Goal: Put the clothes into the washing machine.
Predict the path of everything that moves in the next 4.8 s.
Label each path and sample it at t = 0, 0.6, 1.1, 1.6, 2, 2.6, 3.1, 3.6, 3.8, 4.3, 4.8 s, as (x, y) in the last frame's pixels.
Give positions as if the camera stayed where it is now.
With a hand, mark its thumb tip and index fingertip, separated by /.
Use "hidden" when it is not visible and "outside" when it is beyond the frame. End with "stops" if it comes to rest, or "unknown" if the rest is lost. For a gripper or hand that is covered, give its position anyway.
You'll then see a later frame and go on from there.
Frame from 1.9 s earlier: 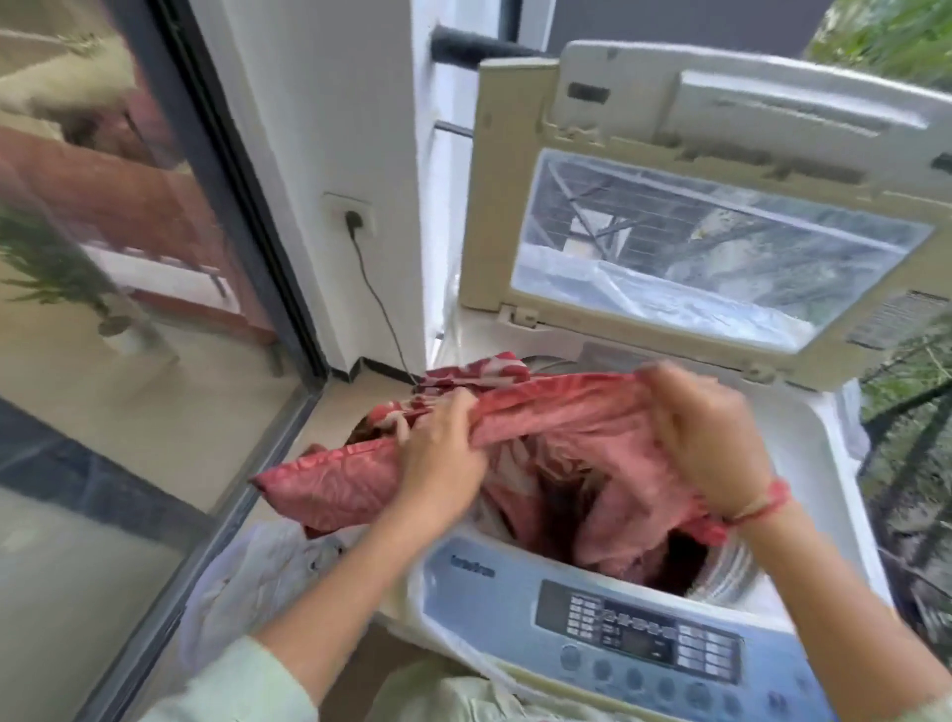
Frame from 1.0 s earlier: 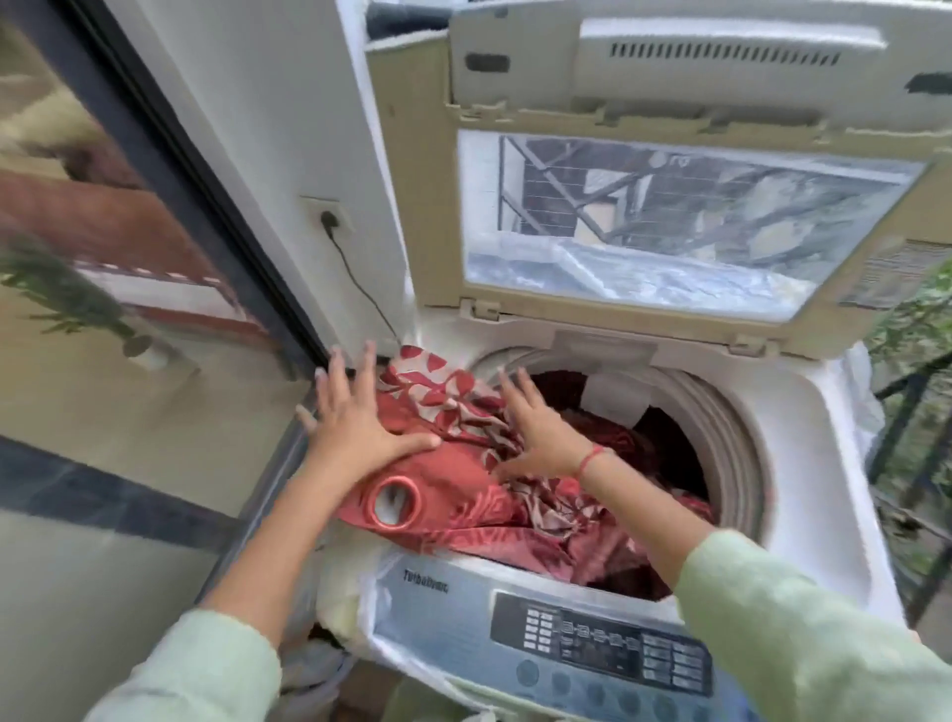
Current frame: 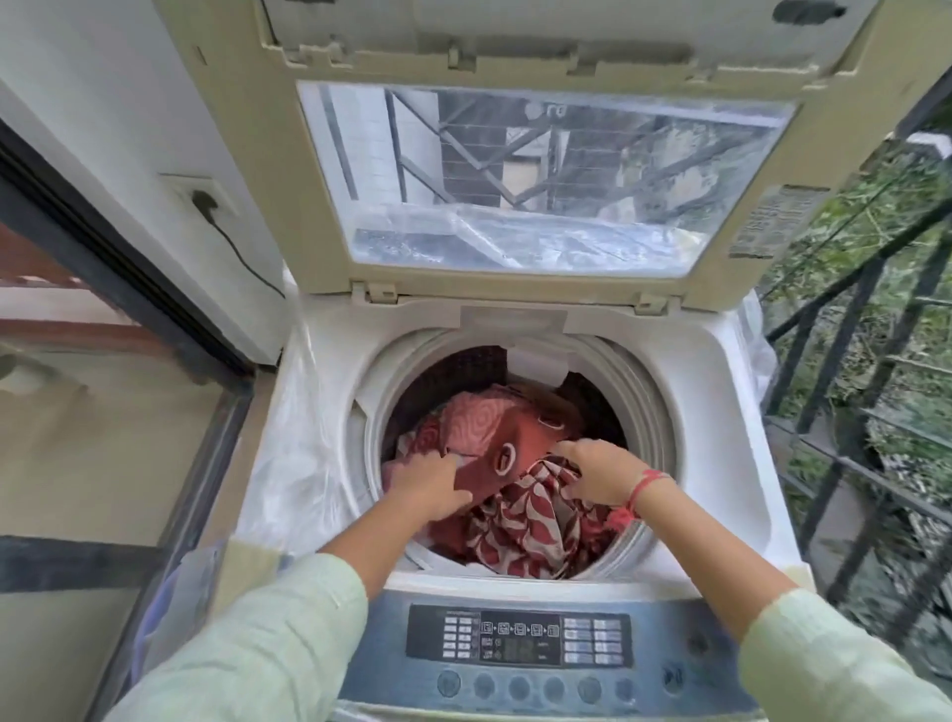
red patterned curtain with eyelets: (513, 476) (499, 479) (470, 481) stops
light beige trousers: (207, 616) (207, 616) (207, 616) (207, 616) (207, 616) (197, 627) (26, 717) outside outside outside outside
left hand: (474, 493)/(456, 462) (448, 490)/(428, 438) (423, 458)/(405, 427) outside outside (144, 710)/(139, 676) (9, 695)/(12, 646) outside outside outside unknown
right hand: (567, 488)/(546, 445) (529, 541)/(504, 484) (502, 497)/(493, 443) outside outside/(90, 700) (213, 628)/(252, 604) (100, 656)/(75, 659) outside outside outside/(79, 478) outside

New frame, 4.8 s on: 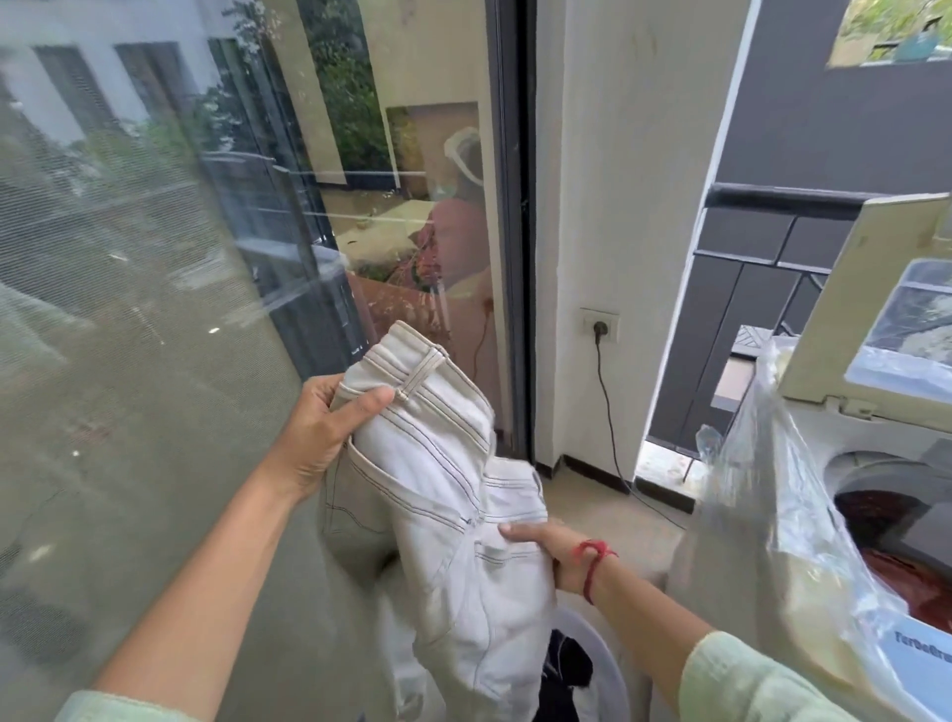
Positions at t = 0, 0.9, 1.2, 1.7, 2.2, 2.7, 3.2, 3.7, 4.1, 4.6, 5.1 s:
light beige trousers: (439, 514) outside outside (940, 564) (819, 586) (793, 553) outside outside outside outside hidden
left hand: (396, 398)/(409, 397) (878, 219)/(915, 218) outside (945, 551)/(892, 460) (753, 634)/(712, 516) (686, 544)/(696, 529) outside outside (894, 504)/(867, 483) (596, 669)/(567, 647) outside
right hand: (495, 534)/(491, 534) outside outside outside (779, 520)/(780, 478) (842, 585)/(818, 483) outside outside outside (684, 617)/(653, 579) (562, 669)/(557, 657)

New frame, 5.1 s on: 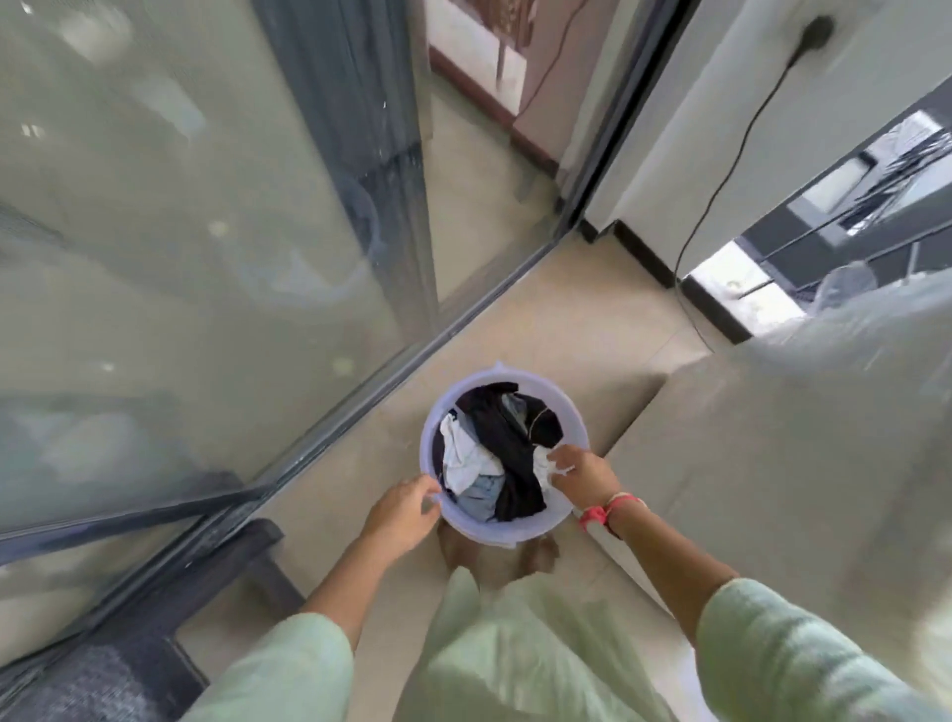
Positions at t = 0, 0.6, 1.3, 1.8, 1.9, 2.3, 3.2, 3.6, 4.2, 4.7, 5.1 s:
plain black garment: (506, 451) (495, 424) (507, 478) (480, 509) (483, 511) (507, 521) stops
white towel: (464, 454) (464, 454) (464, 454) (464, 454) (464, 454) (464, 454) (525, 426) (563, 408) (569, 423) (713, 447) hidden
brown checked cloth: hidden hidden hidden hidden hidden hidden (518, 451) (515, 447) (511, 438) (532, 415) (748, 269)
left hand: (439, 501)/(442, 487) (464, 486)/(459, 458) (473, 460)/(465, 439) (465, 491)/(461, 464) (462, 500)/(459, 461) (450, 509)/(439, 449) (488, 479)/(496, 451) (512, 454)/(513, 443) (503, 450)/(497, 455) (524, 351)/(526, 371) (838, 55)/(810, 118)
right hand: (549, 479)/(547, 462) (507, 472)/(520, 455) (536, 520)/(518, 508) (512, 528)/(488, 504) (508, 534)/(488, 490) (501, 459)/(488, 443) unknown

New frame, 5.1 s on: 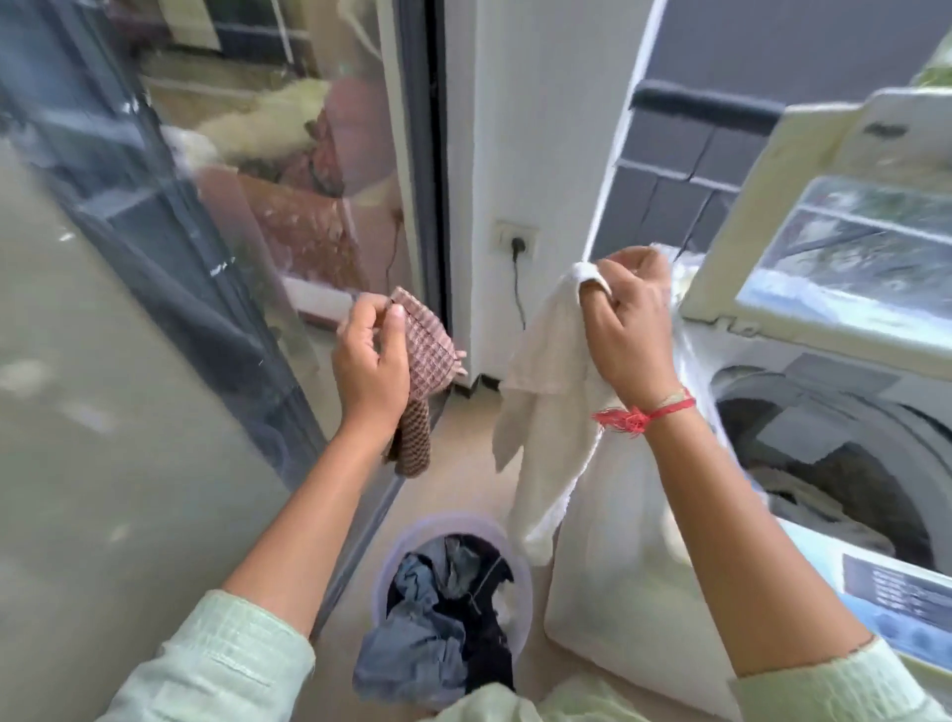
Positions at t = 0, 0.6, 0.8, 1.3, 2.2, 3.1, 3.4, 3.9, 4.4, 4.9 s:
white towel: (553, 409) outside outside outside outside outside outside outside outside hidden
brown checked cloth: (422, 372) (770, 390) (923, 344) outside (860, 385) (840, 377) (913, 414) (891, 452) (837, 523) (837, 523)
left hand: (390, 306)/(398, 322) outside/(937, 175) outside outside (951, 298)/(946, 292) outside/(873, 302) (857, 317)/(825, 319) (784, 418)/(799, 423) (806, 443)/(786, 435) (511, 579)/(502, 581)
right hand: (597, 275)/(595, 309) outside outside outside outside (810, 425)/(806, 422) outside outside (871, 489)/(852, 490) (642, 496)/(634, 503)

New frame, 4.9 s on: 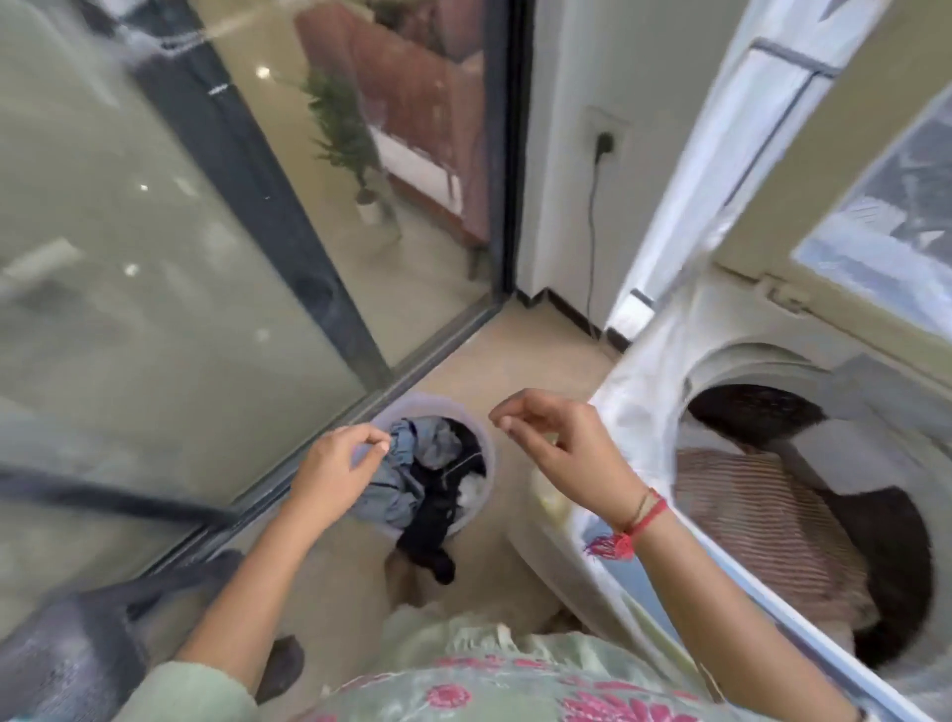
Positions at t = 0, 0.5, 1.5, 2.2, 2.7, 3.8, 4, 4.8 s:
blue denim shirt: (394, 479) (394, 479) (396, 452) (380, 383) (420, 118) outside (900, 407) (873, 458)
left hand: (380, 447)/(380, 448) (315, 473)/(321, 472) (361, 458)/(358, 447) (323, 310)/(318, 308) (381, 264)/(380, 250) outside outside (655, 417)/(616, 361)
right hand: (493, 417)/(484, 420) (419, 442)/(414, 443) (416, 474)/(407, 462) (388, 319)/(397, 342) outside outside outside outside

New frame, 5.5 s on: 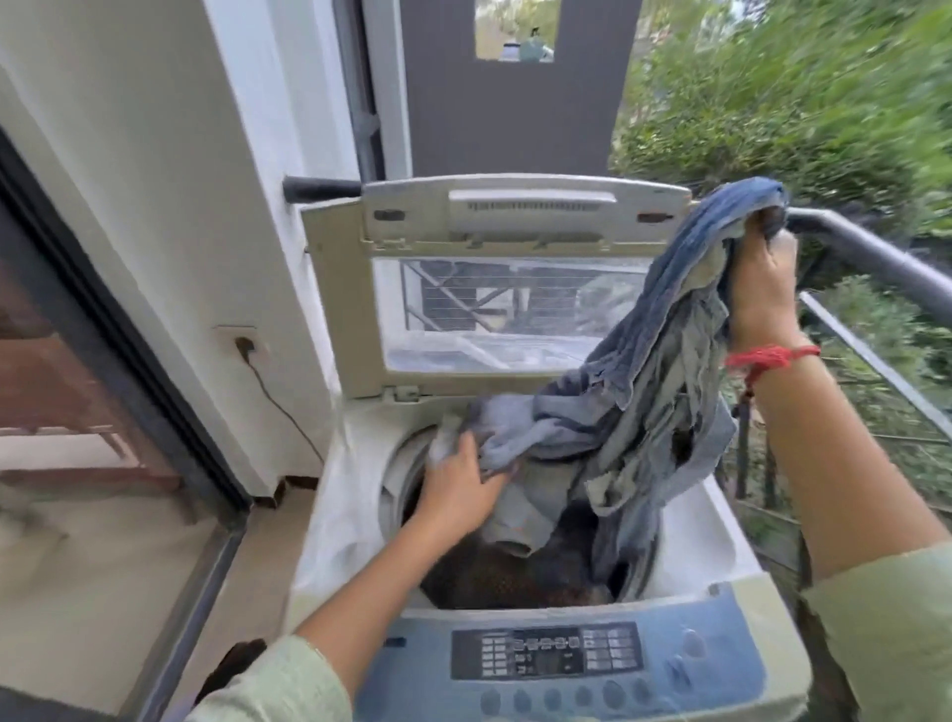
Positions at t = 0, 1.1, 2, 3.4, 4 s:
blue denim shirt: (647, 402) (535, 405) (516, 544) (337, 606) hidden
left hand: (513, 468)/(471, 438) (442, 364)/(456, 322) (495, 564)/(473, 497) outside outside
right hand: (744, 172)/(705, 236) (619, 343)/(594, 315) (556, 571)/(526, 501) outside/(62, 713) outside

